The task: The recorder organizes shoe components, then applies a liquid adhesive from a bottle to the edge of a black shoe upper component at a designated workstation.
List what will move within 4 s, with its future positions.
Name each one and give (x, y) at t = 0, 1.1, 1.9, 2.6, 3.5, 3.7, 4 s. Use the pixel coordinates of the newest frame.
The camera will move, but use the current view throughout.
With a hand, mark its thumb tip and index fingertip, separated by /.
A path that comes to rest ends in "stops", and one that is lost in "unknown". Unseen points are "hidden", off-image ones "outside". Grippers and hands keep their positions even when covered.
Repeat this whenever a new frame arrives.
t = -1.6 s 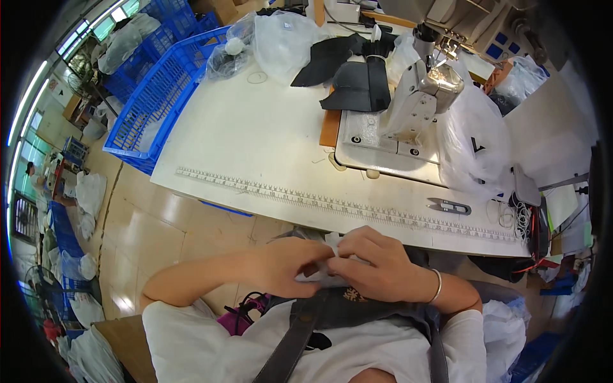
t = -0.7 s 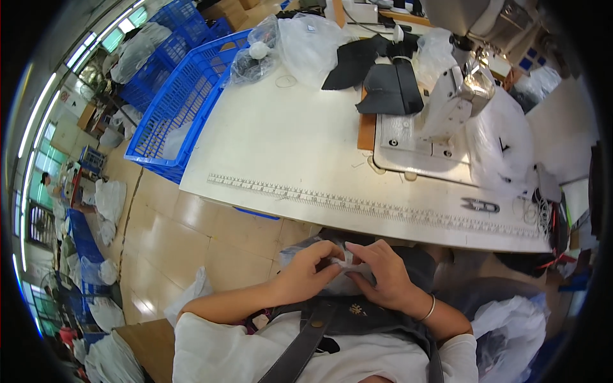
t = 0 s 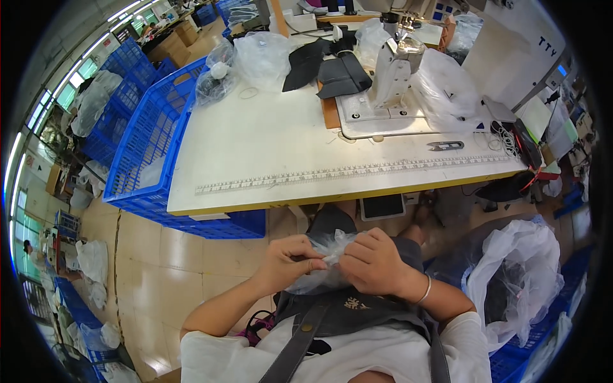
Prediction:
small knotted clear plastic bag of dark parts: (324, 263) (97, 128) hidden hidden hidden hidden hidden
black shoe upper piece: (340, 77) (340, 77) (333, 68) (453, 303) (431, 258) (416, 242) (405, 241)
large clear plastic bag of black shoe pieces: hidden hidden hidden (401, 354) (401, 354) (401, 354) (396, 329)
left hand: (322, 262)/(322, 259) (75, 118)/(70, 118) (141, 172)/(137, 169) (304, 72)/(293, 53) (430, 256)/(429, 250) (417, 247)/(416, 241) (406, 251)/(403, 245)
right hand: (349, 267)/(349, 264) (370, 235)/(365, 228) (326, 97)/(329, 86) (434, 339)/(447, 322) (383, 351)/(390, 348) (386, 314)/(394, 309) (374, 301)/(383, 297)

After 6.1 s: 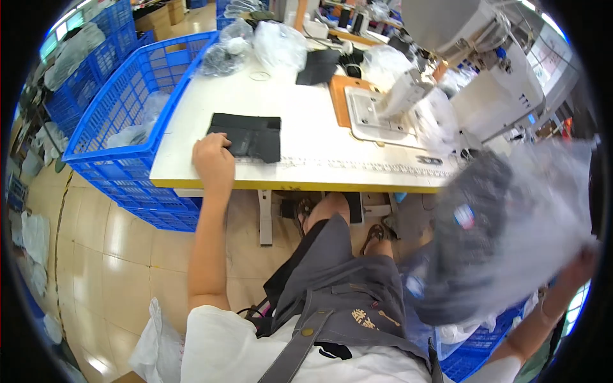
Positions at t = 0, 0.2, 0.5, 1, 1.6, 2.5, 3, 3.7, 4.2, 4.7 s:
black shoe upper piece: (246, 137) (242, 142) (249, 140) (247, 142) (244, 146) (244, 146) (244, 146) (297, 120) (286, 111) (287, 125)
large clear plastic bag of black shoe pieces: (493, 235) (401, 130) (285, 49) (258, 95) (294, 87) (288, 91) (292, 94) (292, 65) stops
left hand: (221, 149)/(227, 145) (217, 153)/(221, 153) (222, 154)/(226, 151) (217, 151)/(195, 117) (279, 71)/(274, 54) (266, 79)/(255, 69) (265, 71)/(250, 70) (239, 59)/(257, 93) (262, 105)/(250, 108) (260, 87)/(247, 80)
right hand: (572, 240)/(584, 215) (515, 49)/(505, 24) outside (311, 56)/(303, 43) (346, 91)/(347, 80) (312, 112)/(318, 90) (315, 135)/(309, 103) (351, 90)/(346, 85) (355, 110)/(350, 110) (325, 125)/(325, 119)

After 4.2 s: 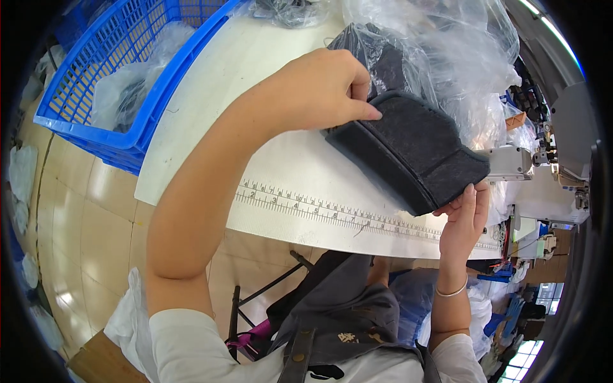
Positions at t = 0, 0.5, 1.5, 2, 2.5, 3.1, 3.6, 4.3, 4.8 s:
black shoe upper piece: (407, 151) (386, 159) (492, 240) (526, 232) (501, 283) (480, 213) (446, 231) (485, 226) (485, 226)
large clear plastic bag of black shoe pieces: (421, 62) (421, 62) (428, 97) (421, 91) (491, 191) (507, 235) (467, 191) (479, 188) (416, 169)
left hand: (371, 117)/(346, 111) (378, 84)/(352, 55) (461, 28)/(446, 34) outside (523, 143)/(520, 132) (520, 183)/(546, 181) (487, 148)/(506, 116) (513, 146)/(522, 131) (449, 123)/(464, 111)
right hand: (474, 187)/(465, 179) (434, 185)/(431, 170) (502, 259)/(509, 250) (550, 247)/(549, 237) (540, 276)/(533, 259) (528, 222)/(532, 212) (460, 271)/(468, 262) (490, 212)/(495, 192) (434, 213)/(432, 184)

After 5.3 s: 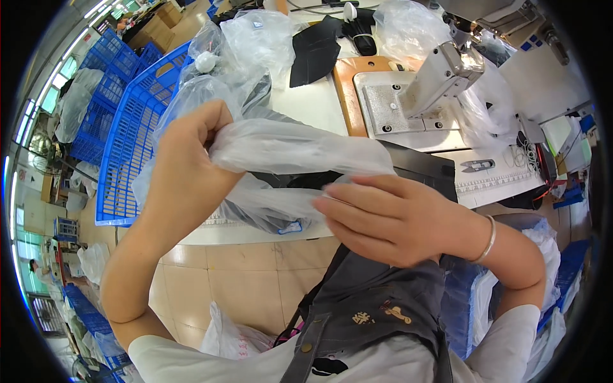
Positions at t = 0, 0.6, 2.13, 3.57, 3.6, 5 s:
black shoe upper piece: (423, 170) (423, 170) (372, 187) (342, 117) (338, 119) (271, 131)
large clear plastic bag of black shoe pieces: (283, 172) (296, 176) (263, 192) (247, 191) (247, 192) (241, 147)
left hand: (253, 147)/(219, 151) (259, 126)/(220, 135) (285, 130)/(248, 146) (278, 60)/(263, 73) (281, 59)/(267, 71) (248, 174)/(238, 160)
right hand: (363, 227)/(344, 207) (424, 251)/(433, 237) (418, 248)/(405, 234) (302, 156)/(291, 169) (293, 157)/(283, 171) (283, 195)/(279, 156)

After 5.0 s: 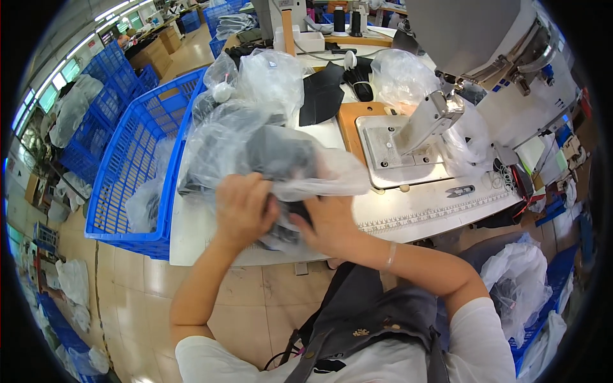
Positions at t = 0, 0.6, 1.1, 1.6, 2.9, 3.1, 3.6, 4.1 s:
large clear plastic bag of black shoe pieces: (263, 172) (222, 154) stops
black shoe upper piece: (322, 94) (322, 94) (331, 97) (461, 243) hidden hidden hidden hidden
left hand: (268, 198)/(263, 182) (229, 229)/(207, 209) (229, 233)/(205, 215) (222, 236)/(194, 228) outside unknown
right hand: (297, 219)/(296, 183) (349, 123)/(357, 110) (344, 112)/(351, 105) (446, 256)/(449, 248) outside unknown

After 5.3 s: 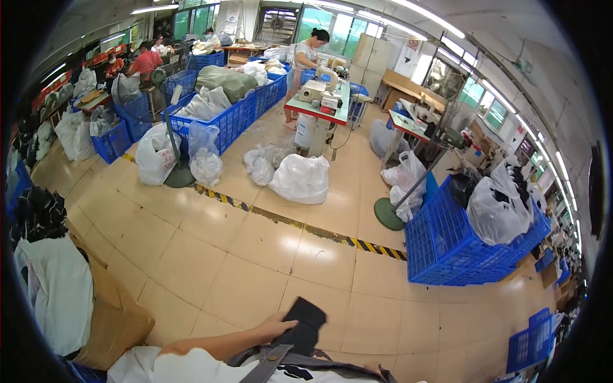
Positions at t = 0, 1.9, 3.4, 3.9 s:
black shoe upper piece: (301, 326) (400, 97) (332, 79) (378, 93)
left hand: (297, 323)/(298, 320) (395, 94)/(394, 97) (332, 79)/(333, 80) (376, 93)/(375, 93)
right hand: (361, 346)/(364, 342) (393, 179)/(392, 180) (379, 116)/(378, 117) (378, 115)/(377, 117)

